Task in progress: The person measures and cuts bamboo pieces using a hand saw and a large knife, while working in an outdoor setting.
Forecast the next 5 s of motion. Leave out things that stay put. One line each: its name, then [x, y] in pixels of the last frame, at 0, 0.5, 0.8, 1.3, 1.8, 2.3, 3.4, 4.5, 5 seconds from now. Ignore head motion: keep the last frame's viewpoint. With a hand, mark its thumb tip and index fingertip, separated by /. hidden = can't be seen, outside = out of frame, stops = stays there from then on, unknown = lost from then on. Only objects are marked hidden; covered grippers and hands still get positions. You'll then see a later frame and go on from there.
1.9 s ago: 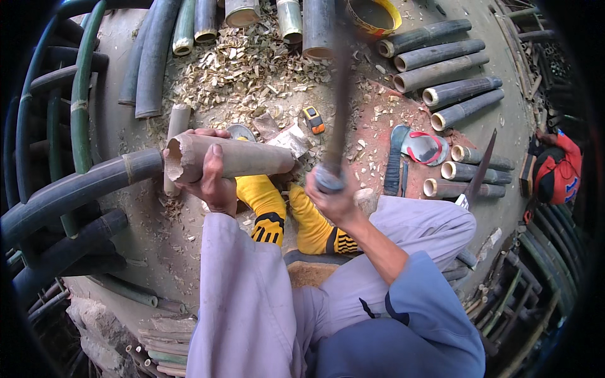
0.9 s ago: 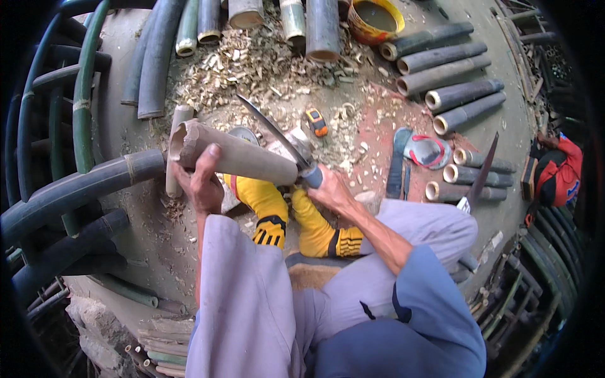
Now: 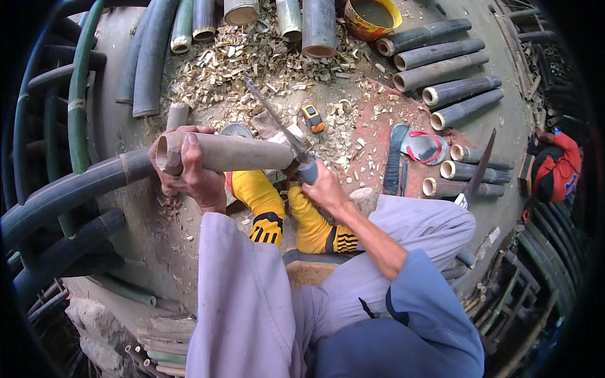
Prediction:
short peeled tan bamboo tube: [225, 153] [227, 157] [225, 165] [232, 164] [230, 159] [226, 159] [222, 167] [226, 173] [228, 172]
large knife with blue-grey handle: [284, 130] [288, 131] [355, 111] [309, 150] [286, 134] [280, 132] [284, 124] [360, 106] [290, 146]
left hand: [191, 138]/[170, 131] [194, 150]/[176, 130] [194, 167]/[176, 135] [214, 172]/[186, 135] [200, 162]/[184, 126] [191, 144]/[165, 136] [178, 168]/[153, 152] [193, 186]/[162, 158] [192, 184]/[167, 147]

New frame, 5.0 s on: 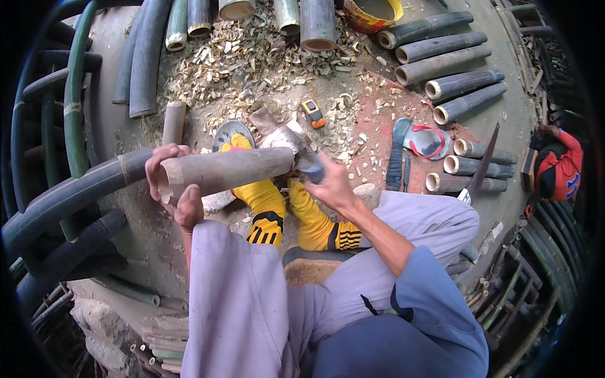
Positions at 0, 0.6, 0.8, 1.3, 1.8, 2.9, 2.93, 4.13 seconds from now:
short peeled tan bamboo tube: [227, 170] [226, 163] [223, 167] [226, 169] [224, 157] [225, 163] [222, 168] [236, 176]
large knife with blue-grey handle: [291, 142] [280, 127] [332, 104] [320, 117] [362, 99] [285, 134] stops
left hand: [190, 183]/[164, 146] [172, 154]/[154, 145] [171, 171]/[155, 155] [181, 181]/[158, 154] [163, 148]/[150, 147] [169, 156]/[151, 142] [169, 159]/[151, 145] [197, 199]/[170, 170]
right hand: [308, 183]/[310, 167] [311, 178]/[315, 165] [314, 182]/[322, 163] [312, 185]/[314, 170] [313, 179]/[326, 162] [314, 186]/[316, 172] [313, 186]/[316, 171] [309, 188]/[309, 175]

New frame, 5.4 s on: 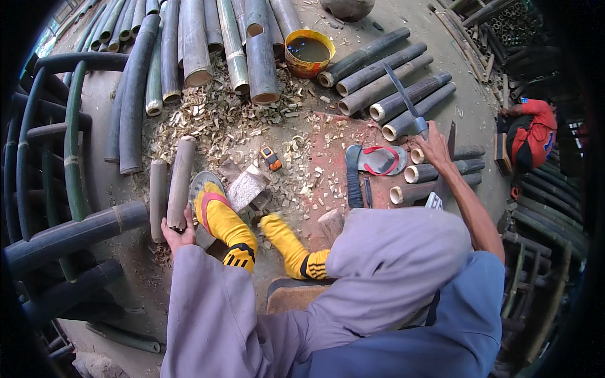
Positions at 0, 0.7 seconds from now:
large knife with blue-grey handle: [406, 99] [387, 96]
left hand: [162, 215]/[174, 208] [194, 239]/[188, 235]
right hand: [417, 135]/[426, 125] [394, 128]/[404, 113]

